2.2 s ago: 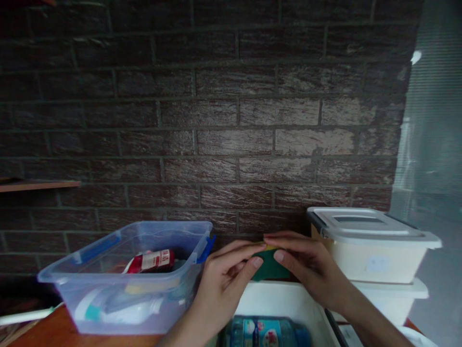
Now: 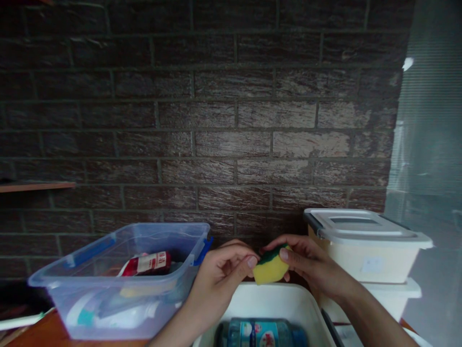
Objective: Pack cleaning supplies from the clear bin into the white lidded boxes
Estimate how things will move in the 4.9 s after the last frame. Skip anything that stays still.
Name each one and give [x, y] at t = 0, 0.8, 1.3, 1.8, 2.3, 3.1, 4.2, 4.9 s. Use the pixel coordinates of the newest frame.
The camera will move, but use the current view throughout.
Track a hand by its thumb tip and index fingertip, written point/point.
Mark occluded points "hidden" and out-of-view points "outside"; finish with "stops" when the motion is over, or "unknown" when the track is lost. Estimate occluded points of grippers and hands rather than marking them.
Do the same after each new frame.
yellow and green sponge: [271, 265] [292, 262] [269, 261] [266, 265] [257, 257] [265, 257] [267, 267] [264, 293]
left hand: [256, 261]/[261, 267] outside [268, 274]/[267, 253] [256, 262]/[264, 243] [252, 253]/[259, 241] [260, 259]/[262, 250] [262, 276]/[261, 250] [263, 287]/[262, 277]
right hand: [280, 255]/[267, 250] [307, 252]/[288, 242] [285, 282]/[278, 248] [277, 255]/[262, 241] [277, 269]/[265, 236] [275, 253]/[265, 251] [280, 271]/[269, 244] [284, 308]/[272, 268]

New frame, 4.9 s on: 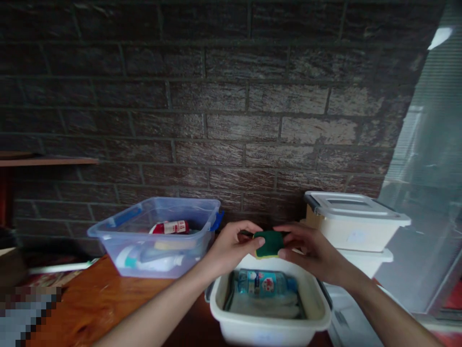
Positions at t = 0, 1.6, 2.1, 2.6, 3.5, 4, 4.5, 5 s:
yellow and green sponge: [269, 244] hidden [263, 301] stops

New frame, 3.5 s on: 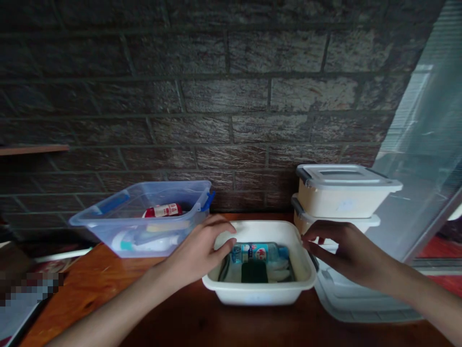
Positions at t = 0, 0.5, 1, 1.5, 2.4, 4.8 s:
white lid with gray handle: [361, 291] [361, 291] [361, 291] [361, 291] [361, 291] [273, 225]
left hand: [234, 237]/[239, 235] [227, 239]/[230, 223] [225, 239]/[227, 223] [226, 240]/[227, 223] [222, 244]/[226, 226] [228, 215]/[228, 201]
right hand: [307, 243]/[301, 246] [293, 240]/[287, 221] [295, 239]/[289, 221] [295, 240]/[289, 221] [340, 257]/[329, 243] [323, 228]/[320, 243]

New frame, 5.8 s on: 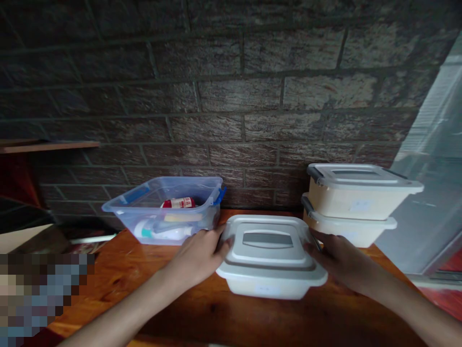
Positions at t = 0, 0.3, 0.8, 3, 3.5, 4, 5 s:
white plastic box: [268, 277] [268, 277] [268, 274] [308, 289] [377, 296] [382, 297] [385, 299]
white lid with gray handle: [269, 247] [270, 246] [269, 246] [303, 248] [370, 255] [378, 259] [388, 261]
right hand: [307, 242]/[305, 247] [306, 242]/[306, 236] [306, 246]/[310, 260] unknown

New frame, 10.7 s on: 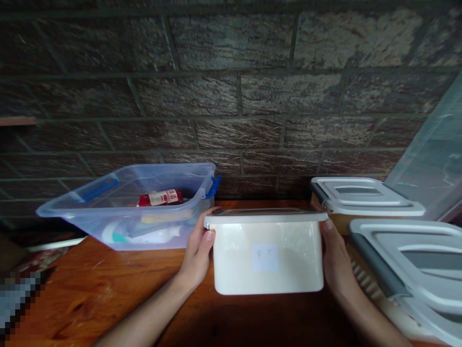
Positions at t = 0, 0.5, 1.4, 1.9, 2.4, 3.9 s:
white plastic box: [268, 255] [273, 274] outside [261, 334] stops
white lid with gray handle: [266, 215] [267, 221] [255, 261] [255, 258] [255, 258] [438, 150]
left hand: [211, 228]/[218, 209] [199, 236]/[218, 213] [208, 240]/[215, 231] [197, 241]/[209, 239] [186, 243]/[192, 222] [323, 141]/[327, 141]
right hand: [325, 221]/[310, 207] [344, 227]/[320, 208] [316, 244]/[304, 235] [317, 245]/[301, 243] [345, 258]/[310, 246] unknown

